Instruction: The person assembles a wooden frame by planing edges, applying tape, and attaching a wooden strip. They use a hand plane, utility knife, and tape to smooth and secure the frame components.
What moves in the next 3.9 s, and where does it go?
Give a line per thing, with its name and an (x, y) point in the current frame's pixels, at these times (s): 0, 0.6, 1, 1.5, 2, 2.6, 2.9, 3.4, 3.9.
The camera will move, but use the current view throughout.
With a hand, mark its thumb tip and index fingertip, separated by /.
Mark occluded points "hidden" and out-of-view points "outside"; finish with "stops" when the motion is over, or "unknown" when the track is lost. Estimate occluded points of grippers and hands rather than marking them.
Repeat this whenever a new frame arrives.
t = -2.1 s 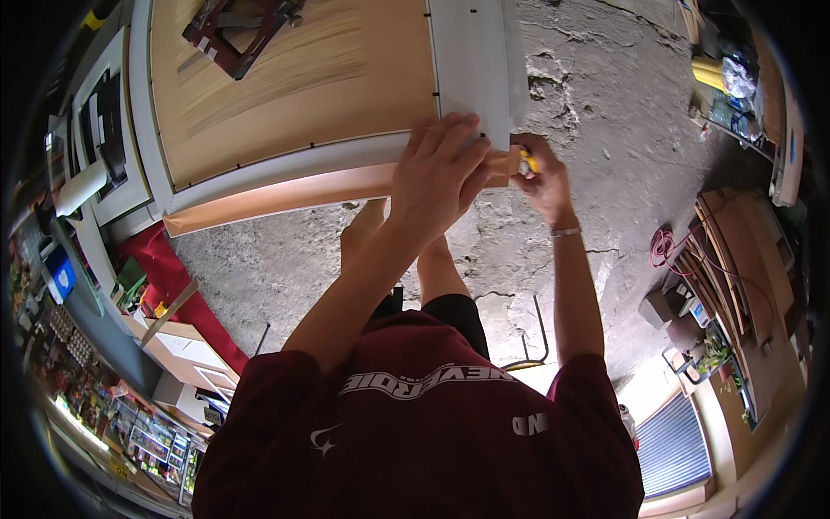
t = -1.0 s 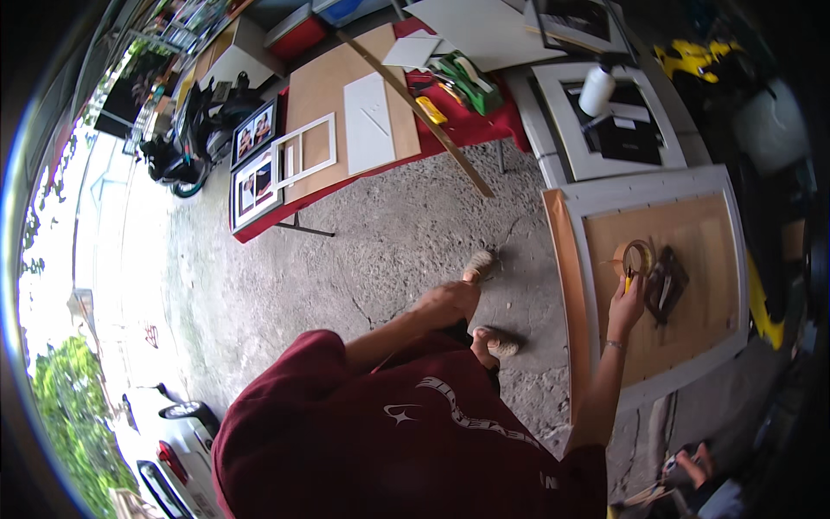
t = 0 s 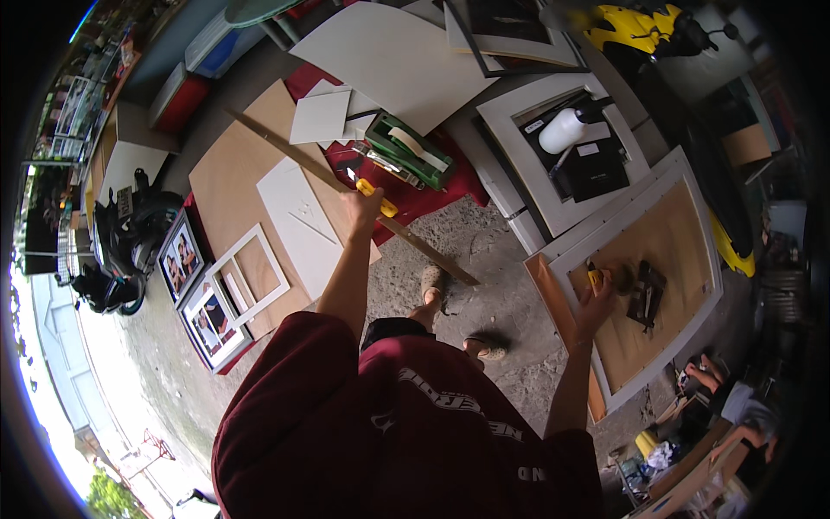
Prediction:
yellow utility knife with black lettering: (375, 196) (549, 370) (625, 370) stops
left hand: (377, 187)/(356, 193) (544, 359)/(524, 369) (581, 377)/(594, 368) (575, 375)/(580, 375) (572, 377)/(580, 377) (555, 320)/(573, 312) (534, 257)/(546, 254) (529, 262)/(537, 262) (530, 260)/(545, 260)
right hand: (590, 285)/(606, 277) (541, 370)/(539, 358) (612, 373)/(624, 373) (582, 429)/(580, 431) (582, 415)/(577, 414) (576, 395)/(566, 387) (568, 375)/(556, 366) (560, 355)/(548, 345) (515, 266)/(509, 262)

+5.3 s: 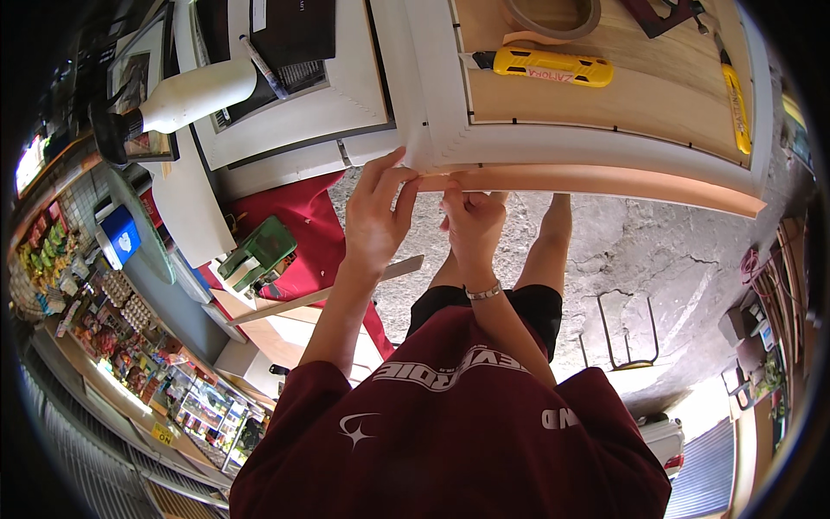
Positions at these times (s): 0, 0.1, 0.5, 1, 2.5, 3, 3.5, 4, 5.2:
left hand: (416, 179)/(412, 173) (415, 179)/(411, 172) (416, 177)/(411, 172) (415, 179)/(410, 173) (567, 182)/(577, 153) (685, 200)/(696, 198) (680, 188)/(690, 184) (575, 175)/(586, 151) (410, 174)/(406, 164)
right hand: (446, 186)/(441, 201) (446, 183)/(441, 201) (451, 186)/(444, 208) (453, 190)/(441, 206) (681, 185)/(666, 193) (734, 205)/(721, 209) (737, 201)/(718, 204) (656, 175)/(637, 186) (438, 168)/(436, 171)

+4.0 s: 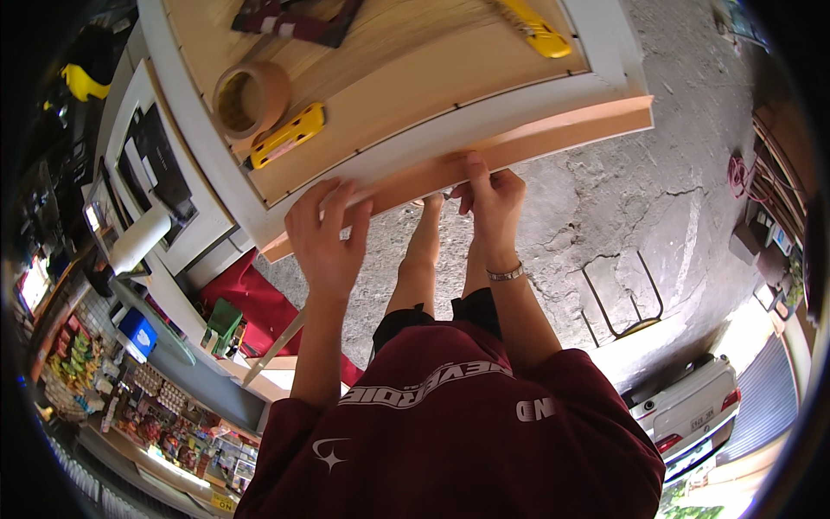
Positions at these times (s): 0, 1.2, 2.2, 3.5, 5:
left hand: (363, 204)/(352, 182) (272, 248)/(265, 243) (268, 250)/(263, 242) (373, 227)/(362, 210) (461, 165)/(454, 155)
right hand: (470, 151)/(461, 172) (290, 236)/(295, 236) (287, 239)/(291, 240) (528, 136)/(530, 138) (567, 123)/(562, 131)

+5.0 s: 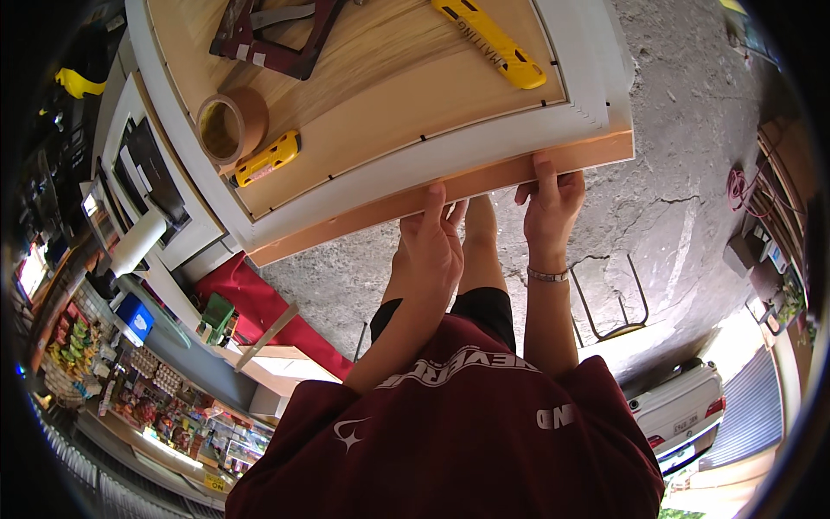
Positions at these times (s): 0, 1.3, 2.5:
left hand: (432, 187)/(428, 173) (396, 196)/(397, 191) (293, 235)/(269, 239)
right hand: (542, 150)/(538, 155) (519, 152)/(512, 162) (368, 202)/(375, 205)

